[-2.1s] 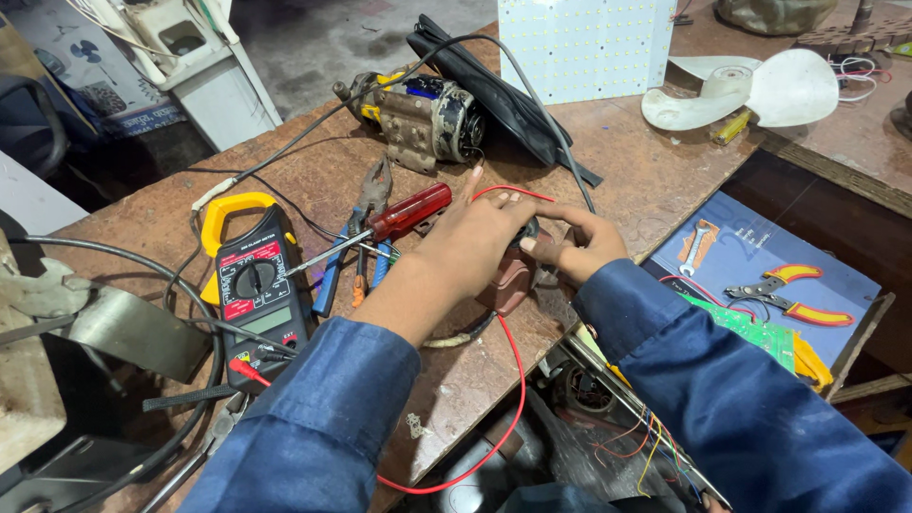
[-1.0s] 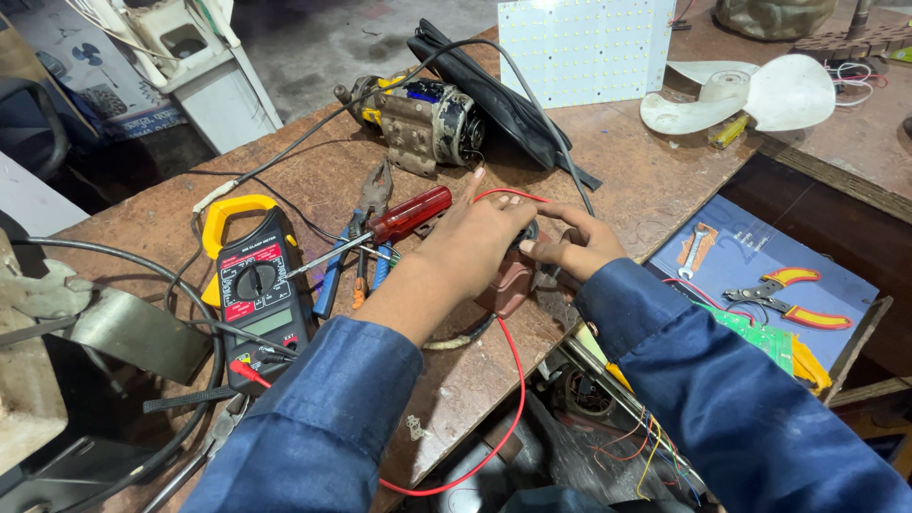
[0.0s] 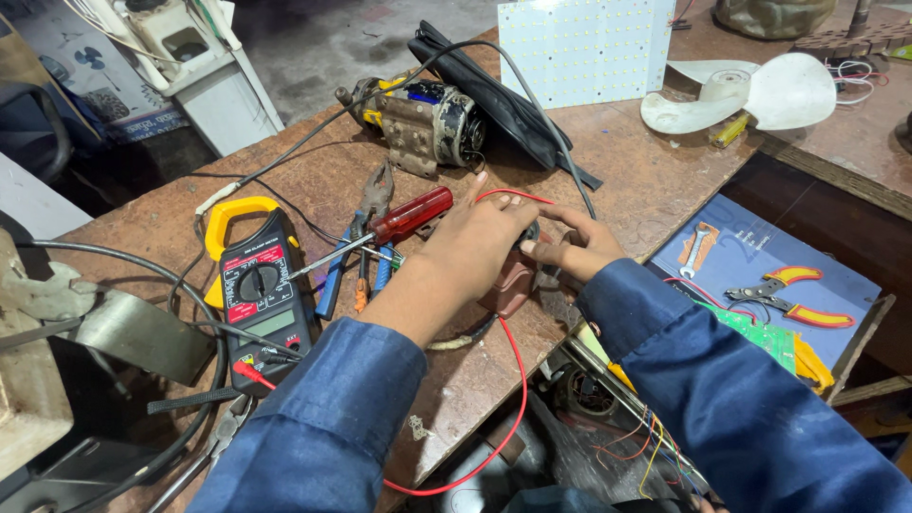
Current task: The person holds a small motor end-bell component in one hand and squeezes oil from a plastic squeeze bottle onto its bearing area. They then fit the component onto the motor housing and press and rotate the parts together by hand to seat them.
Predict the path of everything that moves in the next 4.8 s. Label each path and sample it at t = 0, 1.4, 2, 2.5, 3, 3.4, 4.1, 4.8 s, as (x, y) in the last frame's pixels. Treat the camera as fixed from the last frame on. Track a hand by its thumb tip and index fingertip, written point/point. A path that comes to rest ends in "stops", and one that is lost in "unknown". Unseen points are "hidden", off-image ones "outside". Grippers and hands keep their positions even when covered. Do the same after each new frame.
left hand: (505, 252)/(525, 223) (501, 251)/(522, 226) (499, 251)/(535, 206) (504, 253)/(529, 212) (499, 251)/(524, 214) (479, 251)/(517, 217) (515, 264)/(518, 216) (506, 261)/(521, 213)
right hand: (528, 248)/(537, 212) (527, 249)/(535, 209) (525, 245)/(534, 204) (526, 244)/(535, 204) (524, 246)/(553, 195) (523, 246)/(569, 202) (526, 247)/(573, 202) (524, 244)/(552, 192)

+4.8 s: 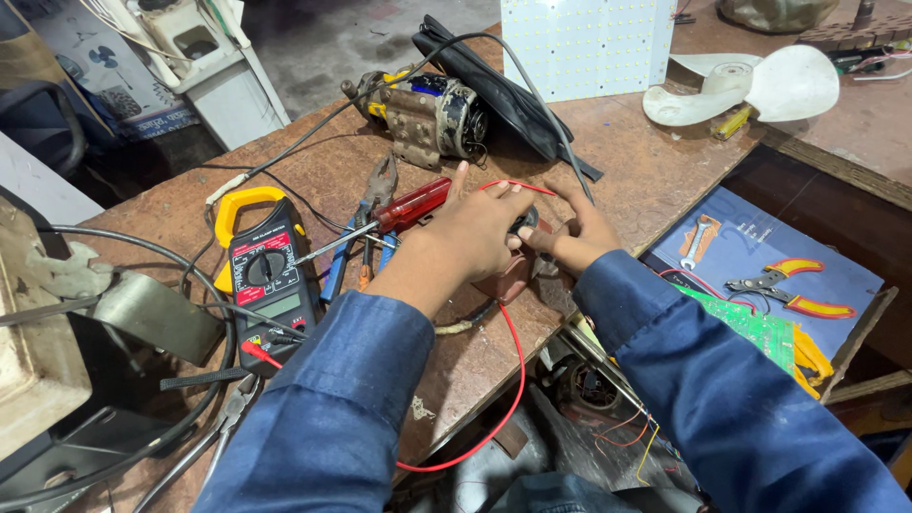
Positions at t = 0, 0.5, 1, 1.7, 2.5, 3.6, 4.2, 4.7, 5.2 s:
right hand: (526, 236)/(555, 186) (528, 237)/(533, 197) stops

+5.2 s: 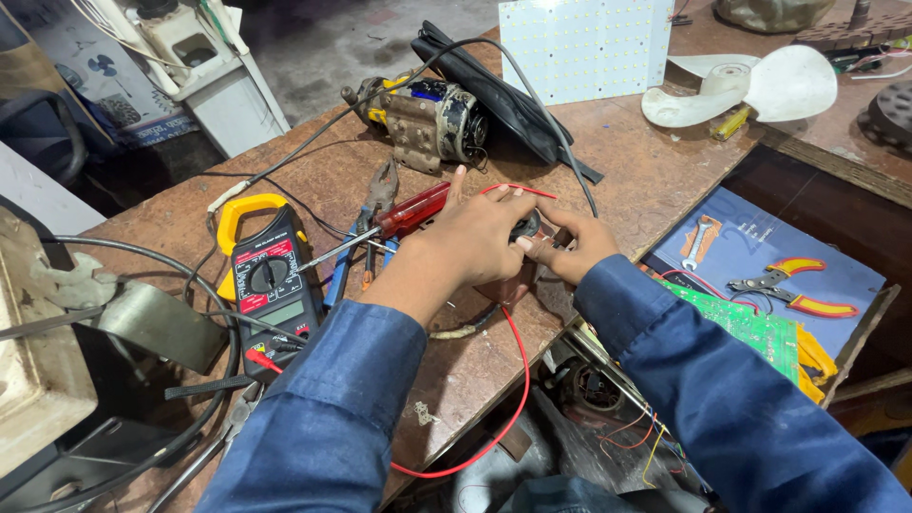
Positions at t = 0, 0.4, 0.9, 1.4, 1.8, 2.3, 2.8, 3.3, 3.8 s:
small dark metal motor end-bell: (526, 227) (526, 226) (529, 225) (530, 224) (530, 224) (541, 223) (549, 218) (541, 215) (537, 214)
left hand: (520, 249)/(531, 204) (518, 249)/(530, 200) (519, 249)/(533, 200) (520, 250)/(533, 199) (520, 249)/(533, 198) (532, 250)/(541, 200) (541, 244)/(548, 204) (538, 234)/(545, 185) (536, 231)/(544, 181)
right hand: (524, 245)/(533, 201) (525, 246)/(534, 202) (528, 245)/(535, 201) (529, 244)/(540, 200) (528, 244)/(538, 199) (538, 243)/(550, 196) (552, 237)/(562, 197) (551, 234)/(553, 188) (549, 232)/(550, 186)

